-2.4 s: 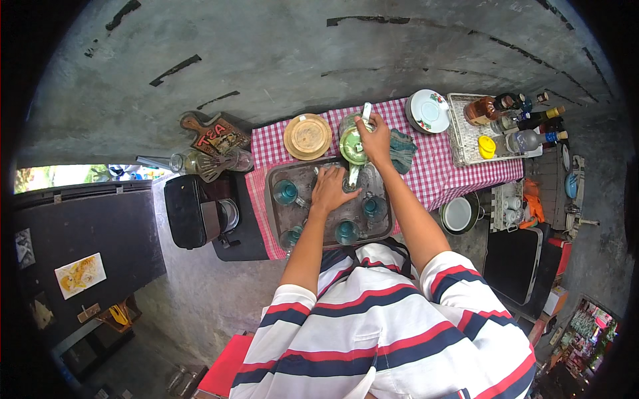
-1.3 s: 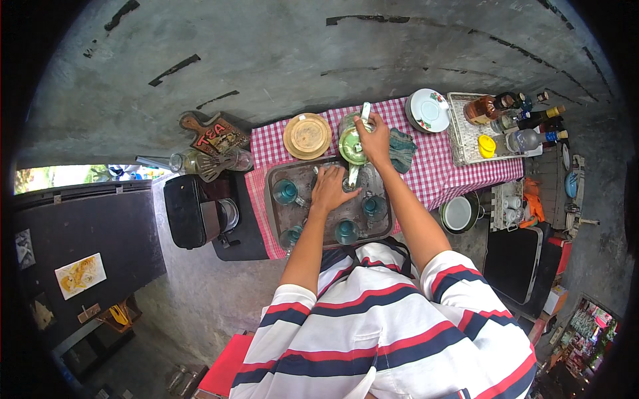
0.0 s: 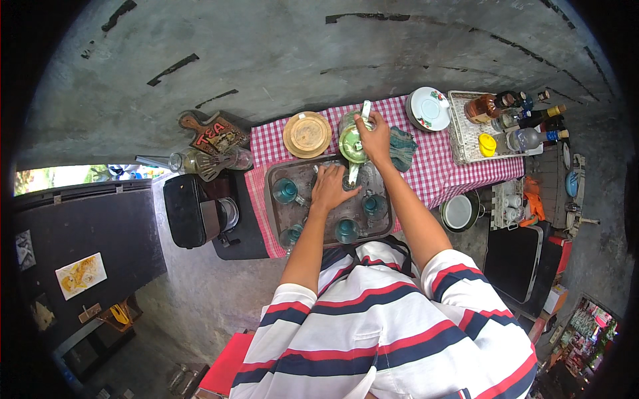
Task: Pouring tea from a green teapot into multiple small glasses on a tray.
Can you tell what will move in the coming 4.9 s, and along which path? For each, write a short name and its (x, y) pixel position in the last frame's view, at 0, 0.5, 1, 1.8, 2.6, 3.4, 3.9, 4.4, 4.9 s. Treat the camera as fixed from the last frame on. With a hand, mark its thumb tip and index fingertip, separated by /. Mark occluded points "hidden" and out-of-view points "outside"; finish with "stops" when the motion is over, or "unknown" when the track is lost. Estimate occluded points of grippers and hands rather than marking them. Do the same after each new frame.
green teapot: (353, 141) (354, 140) (354, 139) (360, 125) stops
clear glass mug: (350, 183) (351, 182) (350, 182) (349, 176) (347, 175) (340, 188) (331, 206) (353, 215) (351, 219)
left hand: (360, 189)/(342, 171) (360, 189)/(342, 171) (359, 188)/(342, 170) (358, 184)/(343, 164) (355, 182)/(343, 161) (350, 198)/(337, 172) (340, 222)/(331, 192) (343, 242)/(329, 199) (308, 244)/(290, 212)
right hand: (355, 116)/(364, 114) (355, 117)/(364, 113) (356, 114)/(365, 114) (362, 95)/(368, 101) (379, 87)/(381, 93) (370, 177)/(363, 172) (344, 200)/(340, 193) (360, 218)/(361, 206) (359, 220)/(358, 212)

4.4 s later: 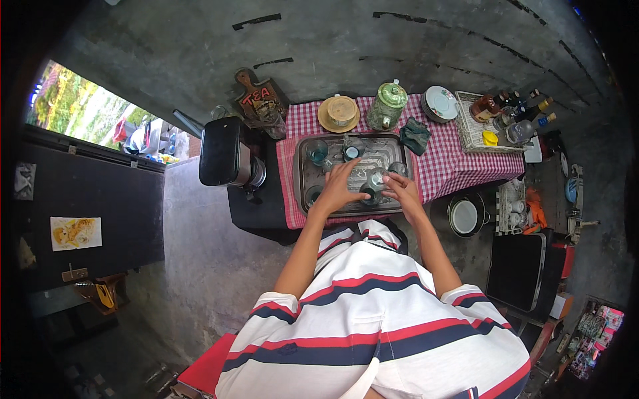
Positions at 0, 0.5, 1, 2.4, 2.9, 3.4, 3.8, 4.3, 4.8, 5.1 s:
teal glass mug: (313, 197) (320, 197) (326, 198) (322, 194) stops
left hand: (368, 200)/(359, 158) (328, 214)/(315, 180) (331, 213)/(323, 185) (353, 221)/(365, 196) stops
right hand: (385, 178)/(384, 175) (384, 181)/(381, 179) (383, 185)/(385, 180) (378, 197)/(393, 182) stops

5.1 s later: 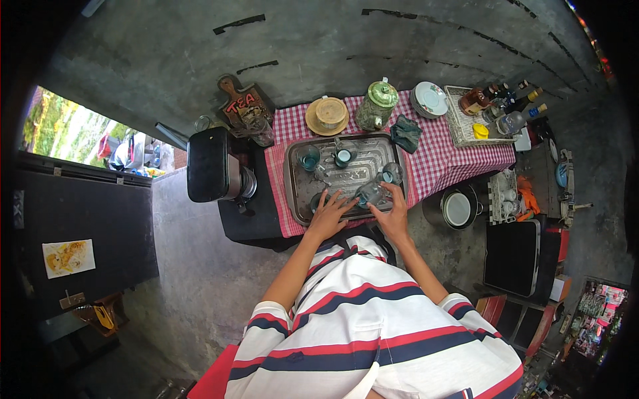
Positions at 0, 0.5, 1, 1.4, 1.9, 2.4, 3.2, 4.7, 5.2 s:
clear glass mug: (372, 192) (372, 192) (374, 192) (375, 190) (376, 189) (385, 189) (359, 202) (365, 176) (363, 160)
left hand: (347, 222)/(359, 198) (347, 222)/(359, 197) (347, 222)/(359, 198) (349, 221)/(360, 198) (349, 221)/(354, 190) (341, 213)/(332, 181) (366, 216)/(358, 191) (374, 187)/(364, 162) (371, 169)/(360, 147)
right hand: (371, 204)/(384, 184) (375, 206)/(388, 186) (374, 205)/(386, 184) (375, 205)/(388, 183) (375, 202)/(389, 182) (393, 191)/(392, 189) (369, 193)/(366, 202) (378, 169)/(373, 169) (394, 154)/(388, 154)

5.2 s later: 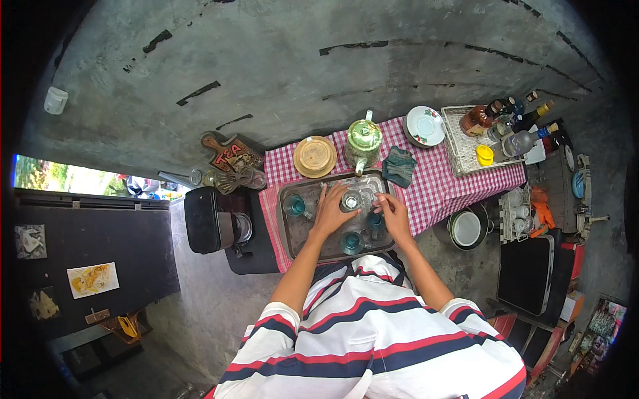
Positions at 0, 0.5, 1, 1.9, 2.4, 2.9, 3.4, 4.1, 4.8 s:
green teapot: (362, 143) (362, 143) (363, 144) (363, 146) (361, 149) (358, 153) (358, 156) stops
right hand: (380, 197)/(375, 195) (392, 159)/(389, 158) (370, 117)/(377, 120) (370, 121)/(372, 122) (368, 125)/(371, 124) (365, 131)/(370, 128) (364, 135)/(369, 131) (363, 139)/(369, 134) (362, 142)/(369, 136)

